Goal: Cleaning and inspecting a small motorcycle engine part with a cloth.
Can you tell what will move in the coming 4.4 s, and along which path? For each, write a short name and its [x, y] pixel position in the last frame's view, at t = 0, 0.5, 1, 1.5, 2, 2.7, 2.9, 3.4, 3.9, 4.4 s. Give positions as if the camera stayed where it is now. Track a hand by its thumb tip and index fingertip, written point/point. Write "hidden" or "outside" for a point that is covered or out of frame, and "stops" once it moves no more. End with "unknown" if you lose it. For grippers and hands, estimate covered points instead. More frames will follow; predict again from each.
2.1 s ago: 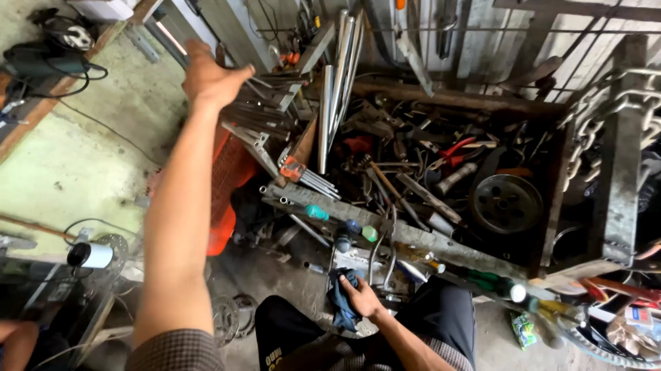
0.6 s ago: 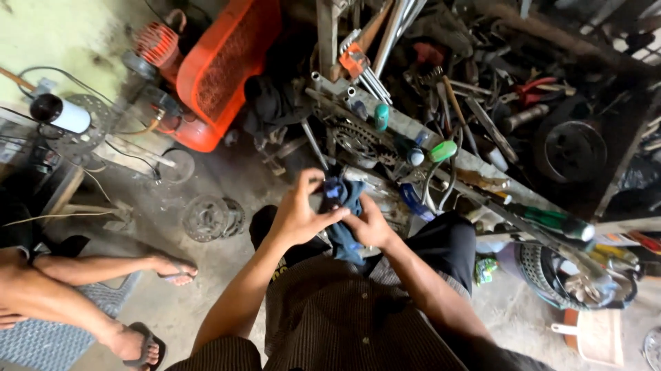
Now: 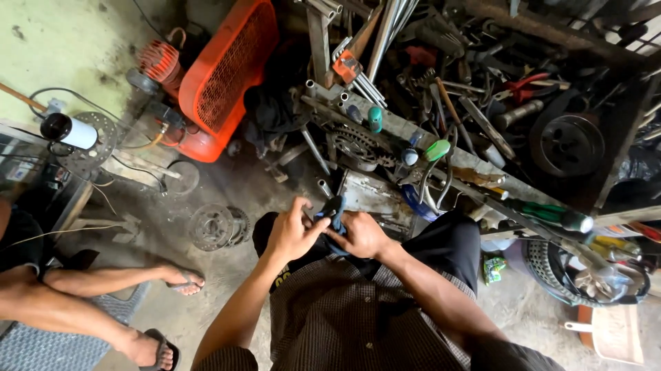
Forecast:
blue cloth rag: [334, 221] [349, 218] [341, 226] [345, 224] [352, 230] [373, 212] [363, 214] [331, 217] [346, 200] [321, 222]
metal T-handle socket wrench: [310, 217] [325, 223] [318, 230] [318, 223] [329, 214] [301, 198] [294, 194] [298, 191] [308, 213] [304, 232]
left hand: [326, 220]/[309, 209] [332, 241]/[327, 203] [338, 248]/[323, 196] [321, 238]/[283, 181] [304, 218]/[283, 186] [294, 195]/[301, 191] [284, 191]/[289, 186] [299, 194]/[306, 187] [301, 227]/[305, 227] [312, 237]/[303, 219]
right hand: [330, 233]/[341, 228] [345, 227]/[356, 223] [340, 237]/[339, 227] [343, 235]/[342, 223] [344, 228]/[344, 223] [400, 189]/[377, 188] [389, 193]/[365, 195] [324, 222]/[330, 218] [343, 204]/[340, 199] [316, 217]/[317, 216]

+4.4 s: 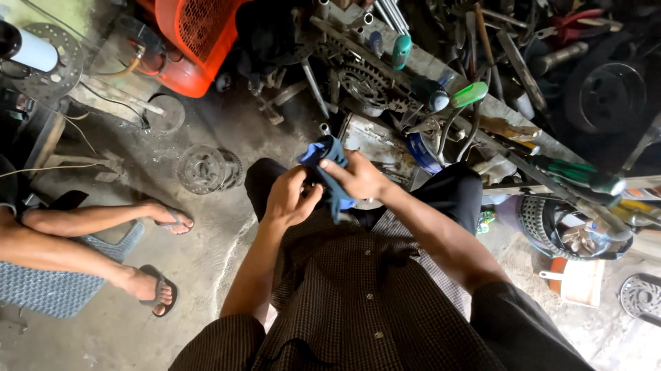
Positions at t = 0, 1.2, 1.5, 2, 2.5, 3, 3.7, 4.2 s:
blue cloth rag: [328, 171] [345, 157] [364, 153] [355, 167] [347, 164] [342, 198] [354, 162] [369, 193]
metal T-handle socket wrench: [311, 181] [318, 167] [320, 163] [337, 157] [348, 185] [325, 186] [342, 163] [355, 149]
left hand: [320, 187]/[310, 167] [345, 167]/[329, 157] [323, 164]/[328, 158] [335, 172]/[330, 166] [332, 255]/[356, 190] [318, 124]/[311, 96] [368, 214]/[377, 193] [361, 179]/[358, 158]
right hand: [324, 166]/[324, 164] [385, 122]/[345, 124] [368, 150]/[352, 134] [347, 177]/[340, 156] [343, 177]/[337, 162] [339, 204]/[333, 189] [360, 173]/[352, 149] [356, 200]/[354, 180]

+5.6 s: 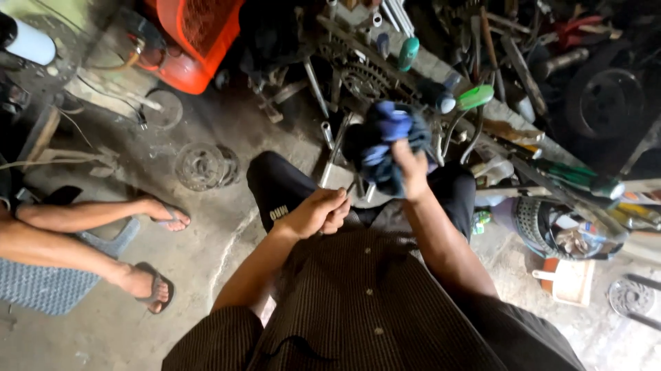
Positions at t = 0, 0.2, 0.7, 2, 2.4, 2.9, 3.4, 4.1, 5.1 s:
blue cloth rag: [386, 144] [373, 156] [408, 164] [355, 187] [338, 166] [339, 193] [364, 177] [380, 176] [381, 167]
metal T-handle socket wrench: [353, 189] [357, 194] [372, 193] [323, 185] [336, 182] [322, 188] [331, 169] [346, 185] [344, 179]
left hand: [342, 186]/[336, 210] [351, 193]/[347, 214] [360, 205]/[356, 222] [312, 186]/[307, 184] [344, 219]/[347, 195] [312, 124]/[286, 100] [328, 174]/[327, 183] [336, 180]/[323, 199] [335, 188]/[335, 213]
right hand: [396, 137]/[390, 112] [364, 160]/[370, 124] [420, 153]/[394, 150] [336, 192]/[334, 166] [340, 164]/[339, 160] [341, 192]/[347, 182] [356, 168]/[352, 164] [380, 179]/[386, 161] [381, 160]/[379, 155]

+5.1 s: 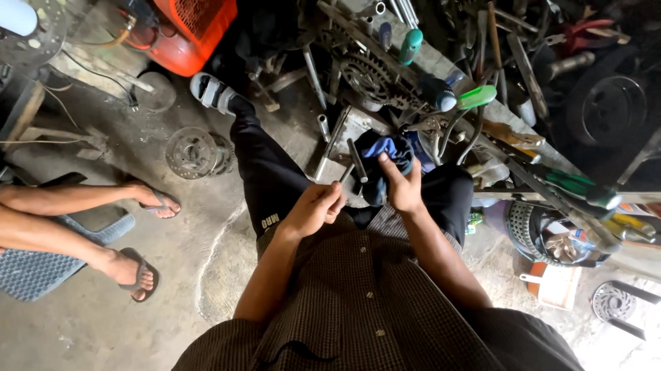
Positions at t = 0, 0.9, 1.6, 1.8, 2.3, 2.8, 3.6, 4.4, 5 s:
blue cloth rag: [382, 165] [360, 186] [367, 170] [369, 169] [367, 167] [369, 179] [349, 177] [347, 180] [342, 194]
metal T-handle socket wrench: [345, 176] [356, 177] [369, 171] [370, 167] [368, 164] [373, 177] [353, 167] [343, 162] [332, 155]
left hand: [335, 185]/[334, 210] [346, 192]/[350, 205] [359, 208]/[355, 210] [347, 202]/[351, 218] [347, 197]/[348, 202] [348, 206]/[352, 224] [339, 206]/[342, 214] [348, 205]/[350, 218] [332, 154]/[328, 161]
right hand: [383, 158]/[381, 153] [377, 174]/[356, 158] [377, 159]/[369, 159] [386, 153]/[370, 147] [388, 148]/[371, 137] [390, 161]/[373, 149] [363, 153]/[344, 147] [352, 156]/[341, 158] [338, 193]/[333, 180]

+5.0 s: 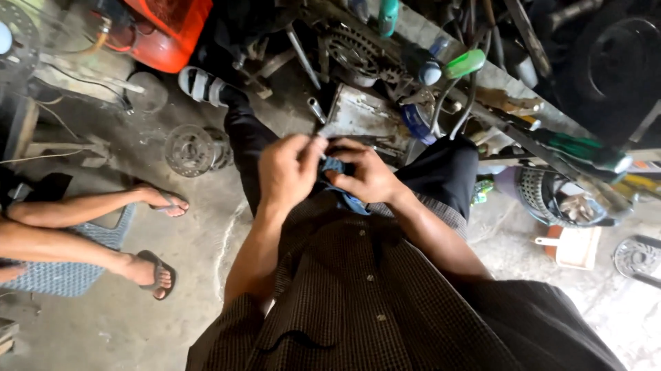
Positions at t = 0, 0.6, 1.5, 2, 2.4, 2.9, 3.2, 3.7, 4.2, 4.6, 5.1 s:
blue cloth rag: [337, 180] [348, 195] [347, 186] [346, 180] [364, 140] [335, 167] [350, 157] [349, 192] [341, 184] [330, 151] [331, 166]
metal T-handle socket wrench: [322, 141] [321, 145] [309, 130] [315, 132] [277, 129] [289, 135] [275, 128] [315, 133] [308, 128] [287, 129] [285, 141]
left hand: [321, 141]/[319, 147] [322, 158]/[328, 147] [326, 151]/[330, 142] [322, 146]/[326, 132] [281, 128]/[284, 126] [299, 138]/[299, 131] [282, 135]/[284, 126] [325, 153]/[330, 141] [323, 148]/[328, 129] [304, 134]/[301, 130] [293, 139]/[297, 142]
right hand: [332, 180]/[326, 167] [337, 189]/[330, 180] [334, 178]/[328, 166] [334, 166]/[330, 158] [365, 128]/[362, 126] [341, 142]/[330, 139] [372, 125]/[353, 129] [337, 174]/[332, 176] [332, 170]/[325, 155] [322, 163]/[327, 143] [334, 159]/[332, 141]

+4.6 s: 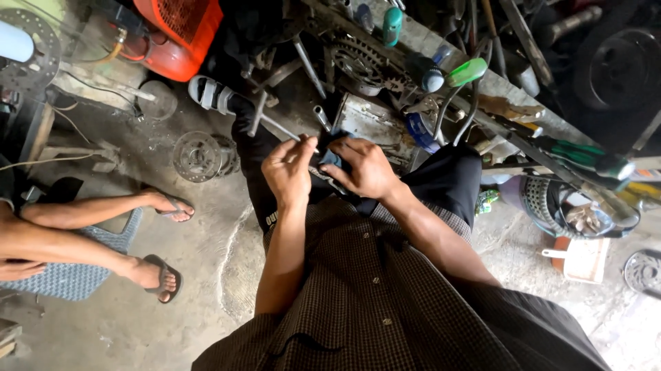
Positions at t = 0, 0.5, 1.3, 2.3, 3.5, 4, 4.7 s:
blue cloth rag: [333, 158] [334, 172] [354, 201] [335, 166] [353, 176] [342, 187] [340, 181]
metal T-handle socket wrench: [291, 136] [288, 147] [308, 146] [289, 143] [295, 149] [347, 143] [379, 154]
left hand: [308, 141]/[305, 137] [297, 146]/[300, 149] [320, 160]/[327, 150] [298, 147]/[304, 144] [303, 157]/[308, 150] [308, 162]/[304, 156] [329, 177]/[331, 179]
right hand: [325, 168]/[330, 150] [337, 165]/[334, 148] [348, 172]/[338, 159] [331, 175]/[344, 156] [358, 146]/[352, 136] [336, 175]/[350, 159] [339, 179]/[356, 157]

